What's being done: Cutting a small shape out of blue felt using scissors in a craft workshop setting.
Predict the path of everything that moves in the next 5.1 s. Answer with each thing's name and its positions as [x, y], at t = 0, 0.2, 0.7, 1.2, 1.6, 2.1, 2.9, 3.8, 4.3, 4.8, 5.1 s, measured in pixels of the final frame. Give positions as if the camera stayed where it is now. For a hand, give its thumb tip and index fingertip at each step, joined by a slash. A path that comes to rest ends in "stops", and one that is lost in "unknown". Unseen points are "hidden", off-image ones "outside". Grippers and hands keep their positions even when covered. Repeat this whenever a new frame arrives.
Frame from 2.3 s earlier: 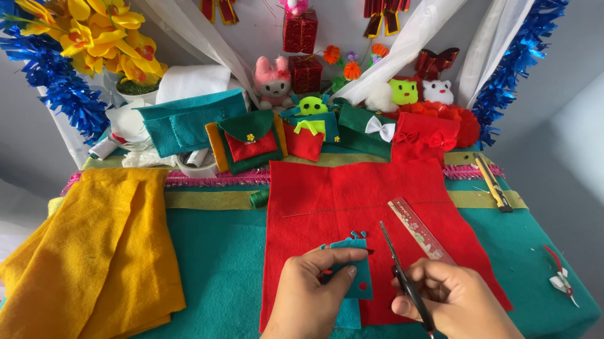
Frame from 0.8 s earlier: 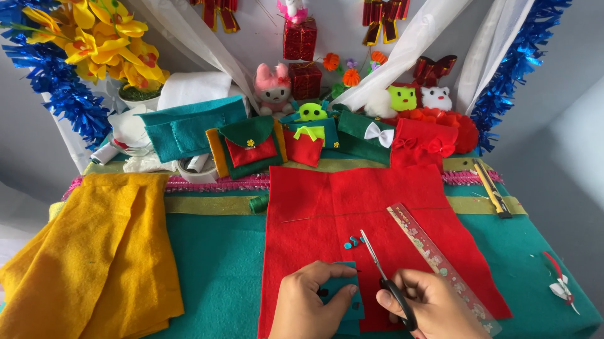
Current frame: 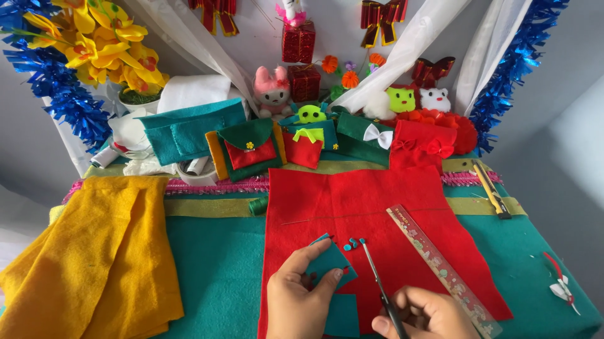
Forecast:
black-handled scissors: [384, 297] [373, 310] [376, 312] [373, 314] [374, 312] [373, 312] [376, 312] [388, 301] [380, 297] [378, 302] [382, 296]
notched blue felt piece: [333, 264] [337, 260] [337, 275] [338, 282] [342, 282] [344, 283] [345, 284] [360, 254] [358, 247] [361, 254] [369, 249]
left hand: [336, 278]/[326, 245] [346, 278]/[334, 240] [343, 295]/[346, 251] [356, 301]/[358, 267] [358, 303]/[368, 266] [357, 304]/[370, 265] [353, 303]/[373, 271] [361, 264]/[337, 207] [361, 266]/[363, 278] [357, 276]/[356, 281] [367, 272]/[369, 274]
right hand: [378, 322]/[399, 322] [372, 335]/[388, 333] [380, 332]/[400, 332] [393, 331]/[411, 334] [385, 335]/[392, 333] [388, 332]/[384, 330] [403, 321]/[392, 335] [392, 326]/[399, 329] [381, 321]/[385, 322] [381, 331]/[395, 325] [386, 322]/[388, 322]

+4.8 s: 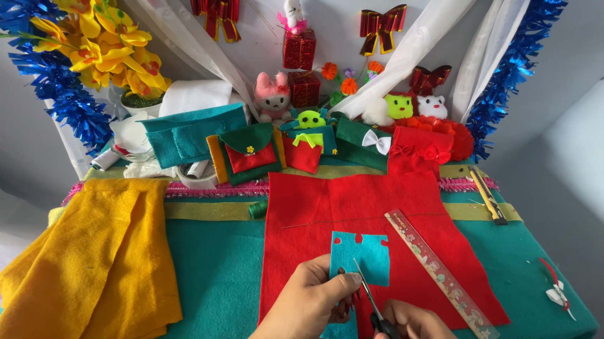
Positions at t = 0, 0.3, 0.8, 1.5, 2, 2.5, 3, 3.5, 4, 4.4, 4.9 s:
notched blue felt piece: [360, 258] [367, 253] [374, 262] [377, 277] [378, 270] [379, 285] [382, 279] [378, 290] [378, 283] [381, 280] [382, 292]
left hand: [355, 280]/[354, 285] [365, 276]/[367, 278] [357, 280]/[361, 283] [353, 291]/[358, 293] [359, 273]/[354, 282] [352, 283]/[356, 287] [361, 282]/[360, 284] [354, 279]/[358, 286] [351, 284]/[353, 286] [356, 269]/[356, 280] [353, 281]/[354, 289]
right hand: [378, 336]/[391, 330] [383, 327]/[385, 327] [377, 336]/[392, 332] [399, 327]/[388, 321] [382, 335]/[386, 323] [399, 299]/[393, 315] [382, 331]/[382, 314] [396, 304]/[387, 316] [383, 335]/[388, 328] [381, 330]/[377, 323] [398, 333]/[395, 316]

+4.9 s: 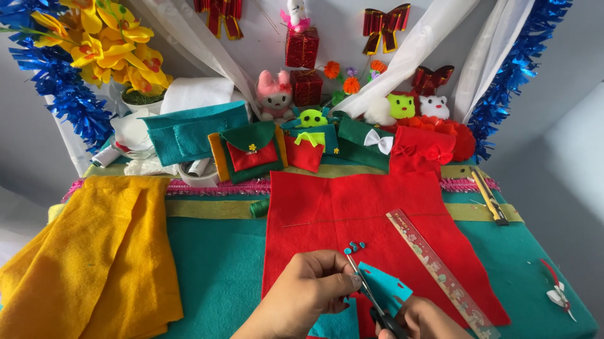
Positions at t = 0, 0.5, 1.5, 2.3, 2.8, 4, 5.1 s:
notched blue felt piece: [385, 289] [388, 278] [386, 281] [385, 276] [384, 276] [374, 288] [374, 288]
right hand: [396, 329]/[394, 312] [389, 325]/[384, 302] [384, 328]/[378, 313] [386, 323]/[396, 322] [375, 322]/[369, 308] [377, 325]/[393, 320] [368, 319]/[383, 314]

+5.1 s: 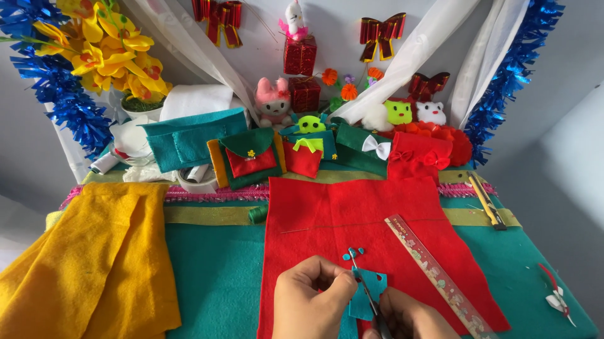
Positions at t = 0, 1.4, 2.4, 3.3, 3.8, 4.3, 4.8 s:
black-handled scissors: [372, 303] [380, 303] [402, 292] [398, 291] [397, 290] [411, 280] [391, 289]
tiny blue felt cutout: [355, 273] [352, 273] hidden [342, 249] [347, 253] [352, 259] [359, 265]
left hand: [347, 279]/[348, 288] [345, 278]/[348, 282] [340, 255]/[337, 262] [339, 257]/[332, 245] [336, 252]/[334, 250] [341, 254]/[341, 254] [353, 270]/[344, 240]
right hand: [364, 326]/[380, 321] [373, 330]/[393, 326] [403, 320]/[426, 315] [411, 323]/[425, 316] [409, 323]/[424, 315] [410, 312]/[426, 311] [385, 321]/[405, 314]

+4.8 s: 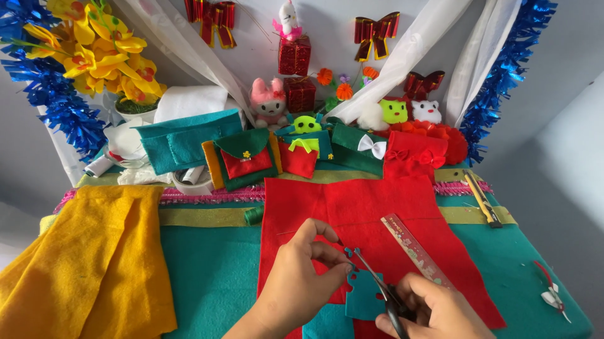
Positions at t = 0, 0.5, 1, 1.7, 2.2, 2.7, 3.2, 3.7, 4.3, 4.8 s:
black-handled scissors: [385, 290] [380, 292] [375, 292] [377, 293] [374, 298] [376, 303] [389, 286] [402, 279] [366, 312] [360, 324]
tiny blue felt cutout: [351, 266] hidden hidden [355, 271] [353, 264] [356, 265] [342, 246] [340, 248] stops
left hand: [345, 271]/[336, 241] [341, 277]/[333, 241] [344, 276]/[337, 241] [349, 277]/[354, 279] [351, 265]/[357, 277] [352, 266]/[358, 277] [338, 251]/[338, 262] [323, 254]/[324, 252] [318, 262]/[321, 242] [322, 268]/[324, 255]
right hand: [379, 322]/[399, 314] [372, 328]/[392, 312] [365, 327]/[386, 312] [365, 321]/[387, 316] [367, 326]/[385, 320] [371, 328]/[375, 315] [386, 317]/[394, 306] [401, 309]/[402, 292] [409, 316]/[390, 307] [392, 326]/[380, 315]

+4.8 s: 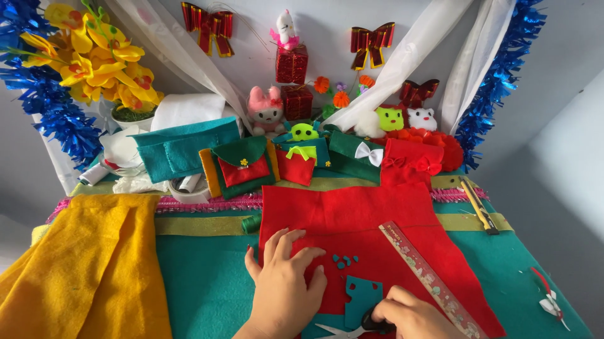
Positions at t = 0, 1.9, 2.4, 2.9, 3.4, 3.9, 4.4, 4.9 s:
black-handled scissors: [357, 331] [349, 331] [356, 335] [377, 329] [382, 308] [376, 313] [371, 316] [367, 309]
tiny round blue felt cutout: [341, 266] hidden [344, 267] [345, 272] [347, 277] [360, 280] stops
left hand: [319, 275]/[321, 262] [332, 271]/[337, 267] [336, 270]/[340, 261] [328, 259]/[331, 256] [340, 280]/[336, 271] [351, 283]/[339, 270] [353, 290]/[343, 273] [349, 288]/[339, 274]
right hand: [388, 333]/[376, 323] [380, 338]/outside [381, 338]/[382, 336] [402, 338]/[395, 324] [409, 329]/[399, 333] outside/[384, 335] [387, 332]/[382, 336] [389, 324]/[385, 326]

